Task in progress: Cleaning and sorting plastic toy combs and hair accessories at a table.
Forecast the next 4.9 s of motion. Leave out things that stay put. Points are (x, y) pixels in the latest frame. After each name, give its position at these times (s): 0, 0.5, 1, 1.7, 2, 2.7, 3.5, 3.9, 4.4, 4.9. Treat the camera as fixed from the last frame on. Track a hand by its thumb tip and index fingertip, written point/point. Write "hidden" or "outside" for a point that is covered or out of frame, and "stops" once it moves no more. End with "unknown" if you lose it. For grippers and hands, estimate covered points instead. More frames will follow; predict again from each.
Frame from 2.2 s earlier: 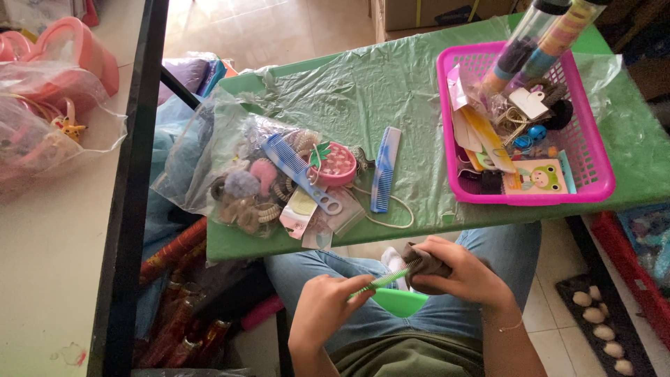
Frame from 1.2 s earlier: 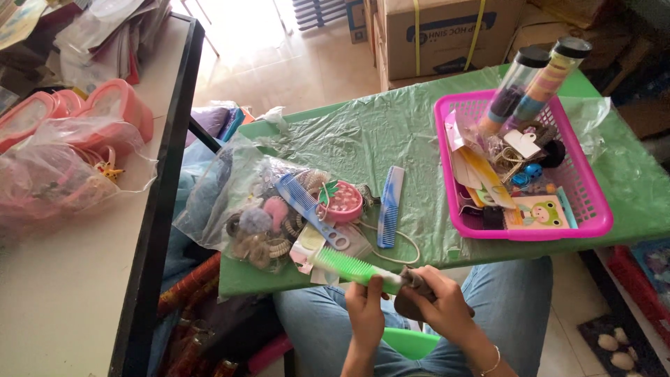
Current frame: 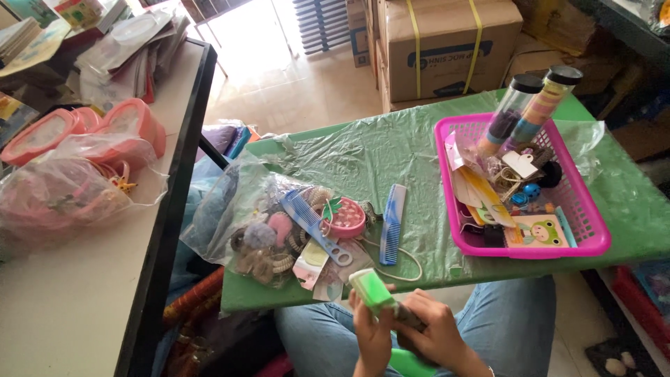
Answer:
green and white comb: (379, 296) (361, 305) (383, 311) (388, 302) (388, 301) (420, 286) (408, 296) (430, 302) (429, 304) (409, 318)
brown cloth: (409, 317) (442, 316) (414, 334) (419, 338) (414, 339) (419, 330) (437, 313) (433, 335) (441, 322) (441, 319)
left hand: (390, 303)/(390, 291) (358, 301)/(351, 298) (393, 326)/(397, 301) (386, 306)/(381, 296) (385, 303)/(383, 298) (397, 304)/(395, 282) (382, 305)/(380, 308) (403, 311)/(399, 301) (413, 316)/(408, 304) (382, 326)/(371, 322)
right hand: (393, 325)/(400, 315) (462, 285)/(456, 282) (396, 341)/(392, 317) (401, 317)/(406, 312) (405, 309)/(404, 305) (415, 302)/(415, 289) (428, 309)/(433, 295) (467, 309)/(441, 267) (463, 296)/(456, 279) (439, 311)/(445, 301)

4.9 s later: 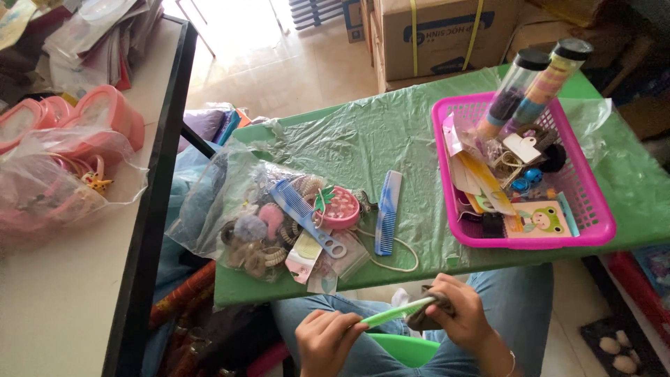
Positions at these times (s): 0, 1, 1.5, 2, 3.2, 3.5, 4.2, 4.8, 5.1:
green and white comb: (396, 313) (359, 225) (387, 215) stops
brown cloth: (429, 312) (434, 310) (464, 297) (480, 298) (458, 283) (427, 284) (414, 277) (411, 291) (416, 279)
yellow and white comb: (487, 183) (487, 183) (487, 183) (487, 183) (433, 270) (388, 277) (368, 262) (384, 272) (381, 268)
left hand: (368, 324)/(356, 321) (369, 259)/(367, 240) (444, 240)/(443, 221) (497, 220)/(500, 207) (406, 300)/(410, 285) (381, 282)/(378, 274) (350, 268)/(344, 261) (378, 277)/(376, 270) (369, 278)/(364, 272)
right hand: (427, 304)/(433, 293) (499, 279)/(474, 267) (530, 276)/(502, 262) (554, 284)/(523, 269) (418, 292)/(425, 270) (387, 279)/(395, 264) (391, 266)/(394, 249) (397, 269)/(392, 256) (414, 257)/(403, 244)

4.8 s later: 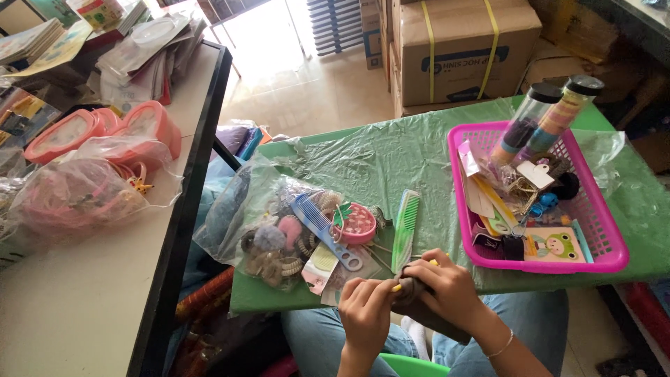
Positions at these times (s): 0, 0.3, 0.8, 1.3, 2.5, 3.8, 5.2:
brown cloth: (425, 308) (430, 298) (405, 315) (418, 305) (430, 330) (414, 334) (413, 315)
yellow and white comb: (400, 286) (398, 282) (394, 314) (378, 310) (405, 313) (371, 274) (370, 279)
left hand: (394, 290)/(393, 283) (385, 290)/(381, 284) (396, 313)/(391, 303) (339, 339)/(343, 321) (409, 324)/(398, 320) (398, 295)/(403, 293) (395, 293)/(397, 289)
right hand: (413, 285)/(408, 272) (429, 276)/(419, 262) (403, 300)/(404, 291) (438, 294)/(428, 273) (439, 303)/(448, 269) (426, 307)/(424, 290) (417, 296)/(416, 290)

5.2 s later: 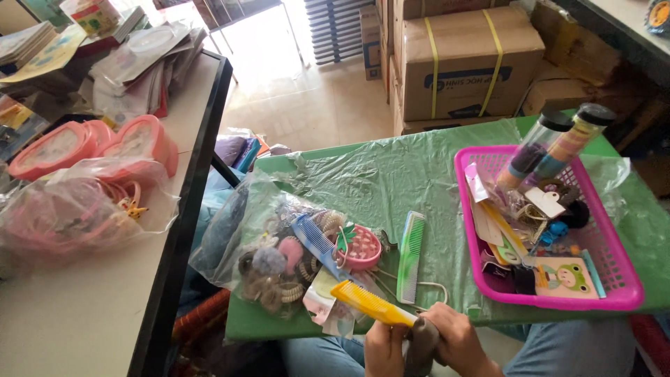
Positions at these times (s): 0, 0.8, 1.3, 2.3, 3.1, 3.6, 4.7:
brown cloth: (421, 346) (432, 344) (435, 359) (461, 362) (459, 340) (470, 358) (468, 338)
yellow and white comb: (375, 305) (411, 280) (440, 288) (469, 317) (377, 301) (467, 308) (439, 305)
left hand: (401, 321)/(403, 316) (400, 312)/(400, 309) (425, 327)/(423, 328) (450, 353)/(439, 348) (380, 326)/(381, 333) (447, 349)/(433, 342) (416, 338)/(416, 345)
right hand: (425, 324)/(424, 317) (432, 327)/(439, 297) (433, 329)/(430, 303) (478, 321)/(453, 303) (485, 310)/(472, 306) (482, 299)/(460, 284) (449, 312)/(446, 296)

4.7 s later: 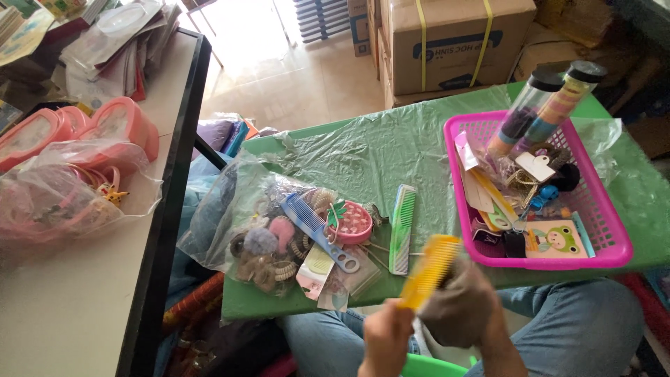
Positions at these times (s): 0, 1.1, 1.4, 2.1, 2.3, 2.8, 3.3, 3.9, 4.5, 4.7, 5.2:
brown cloth: (456, 306) (432, 333) (452, 335) (502, 362) (500, 337) (465, 309) (515, 301) (515, 299) (421, 325) (425, 309) (414, 326)
yellow and white comb: (427, 274) (419, 294) (442, 307) (477, 346) (426, 296) (402, 231) (391, 235) stops
yellow and white comb: (494, 196) (494, 196) (494, 196) (494, 196) (494, 196) (494, 196) (494, 196) (488, 200) (378, 272) (349, 276) (393, 263)
left hand: (405, 307)/(405, 314) (399, 304)/(410, 318) (425, 322)/(429, 332) (436, 334)/(424, 349) (381, 301)/(383, 311) (403, 260)/(393, 237) (504, 221)/(510, 211) (484, 205)/(484, 191) (362, 258)/(366, 258) (319, 259)/(326, 257) (401, 259)/(401, 262)
right hand: (438, 281)/(435, 266) (423, 295)/(409, 288) (435, 298)/(436, 309) (538, 328)/(512, 329) (572, 321)/(549, 318) (494, 261)/(469, 248) (580, 265)/(537, 236) (562, 270)/(543, 243) (403, 290)/(393, 273) (403, 293)/(394, 277) (408, 288)/(404, 270)

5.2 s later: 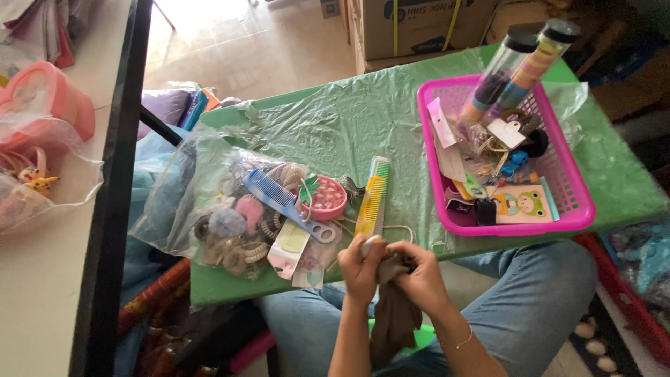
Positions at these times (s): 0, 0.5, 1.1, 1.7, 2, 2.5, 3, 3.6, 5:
brown cloth: (394, 309) (379, 297) (416, 282) (431, 286) (436, 287) (427, 286) (429, 293) (399, 297) (387, 293)
yellow and white comb: (373, 247) (333, 270) (419, 249) (434, 253) (417, 267) (407, 265) (384, 269) (352, 267) (349, 242)
left hand: (380, 243)/(380, 245) (294, 257)/(303, 256) (401, 261)/(397, 253) (399, 269)/(395, 255) (398, 280)/(396, 267) (386, 276)/(384, 262) (408, 278)/(406, 261) (368, 270)/(368, 260) (359, 257)/(361, 254)
right hand: (388, 271)/(383, 254) (386, 294)/(374, 281) (421, 258)/(424, 243) (471, 247)/(459, 238) (462, 245)/(460, 237) (452, 250)/(448, 241) (466, 254)/(449, 245) (402, 289)/(392, 262) (391, 283)/(383, 263)

